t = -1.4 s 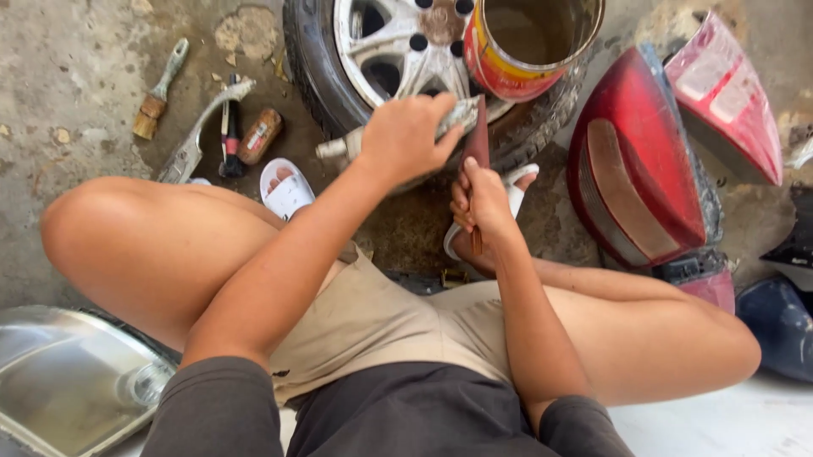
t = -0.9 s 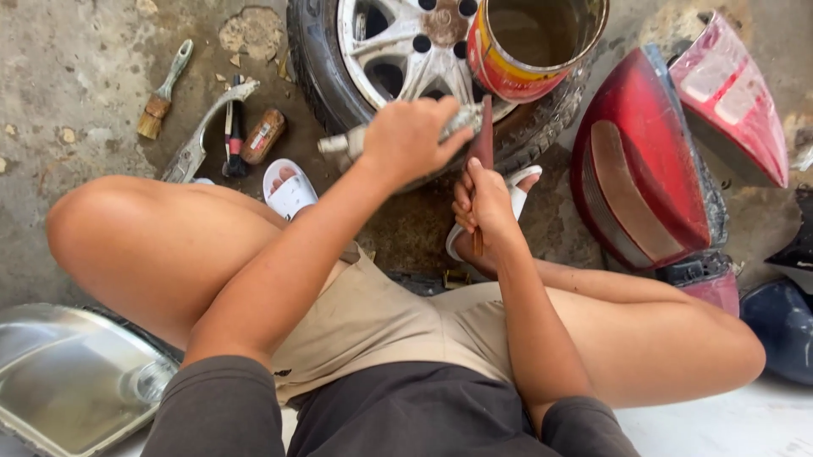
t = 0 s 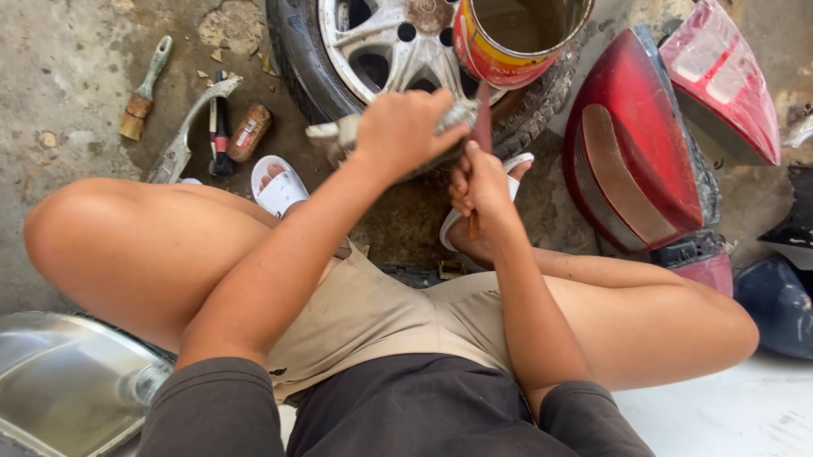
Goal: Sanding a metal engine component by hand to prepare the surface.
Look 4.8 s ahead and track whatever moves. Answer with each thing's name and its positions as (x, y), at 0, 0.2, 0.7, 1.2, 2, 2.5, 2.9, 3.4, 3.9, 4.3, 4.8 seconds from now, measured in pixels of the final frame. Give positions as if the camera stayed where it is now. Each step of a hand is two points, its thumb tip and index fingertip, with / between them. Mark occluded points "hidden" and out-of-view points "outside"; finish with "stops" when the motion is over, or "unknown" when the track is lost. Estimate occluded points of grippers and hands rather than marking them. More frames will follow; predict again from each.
left hand: (460, 130)/(433, 117) (466, 137)/(440, 124) (467, 134)/(442, 124) (466, 136)/(441, 121) (461, 130)/(433, 120) (461, 132)/(422, 122) (458, 117)/(415, 110) (457, 119)/(417, 111) (450, 117)/(408, 119) (447, 112)/(403, 114) (445, 107)/(427, 57)
right hand: (476, 138)/(469, 166) (480, 138)/(473, 165) (479, 141)/(470, 168) (474, 146)/(467, 172) (469, 147)/(465, 173) (467, 150)/(467, 177) (465, 153)/(461, 182) (464, 148)/(457, 180) (493, 140)/(479, 163) (485, 152)/(467, 147) (500, 145)/(485, 155)

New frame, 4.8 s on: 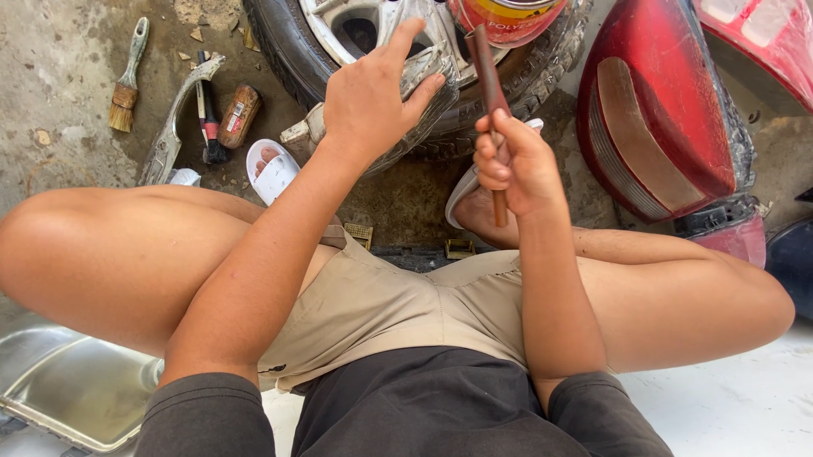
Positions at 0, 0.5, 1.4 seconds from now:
reddish-brown sandpaper-wrapped stick: (495, 117) (488, 129) (500, 134)
left hand: (437, 73)/(412, 17) (443, 88)/(472, 67) (461, 81)/(469, 59)
right hand: (502, 112)/(485, 125) (491, 123)/(468, 146) (505, 154)/(495, 128)

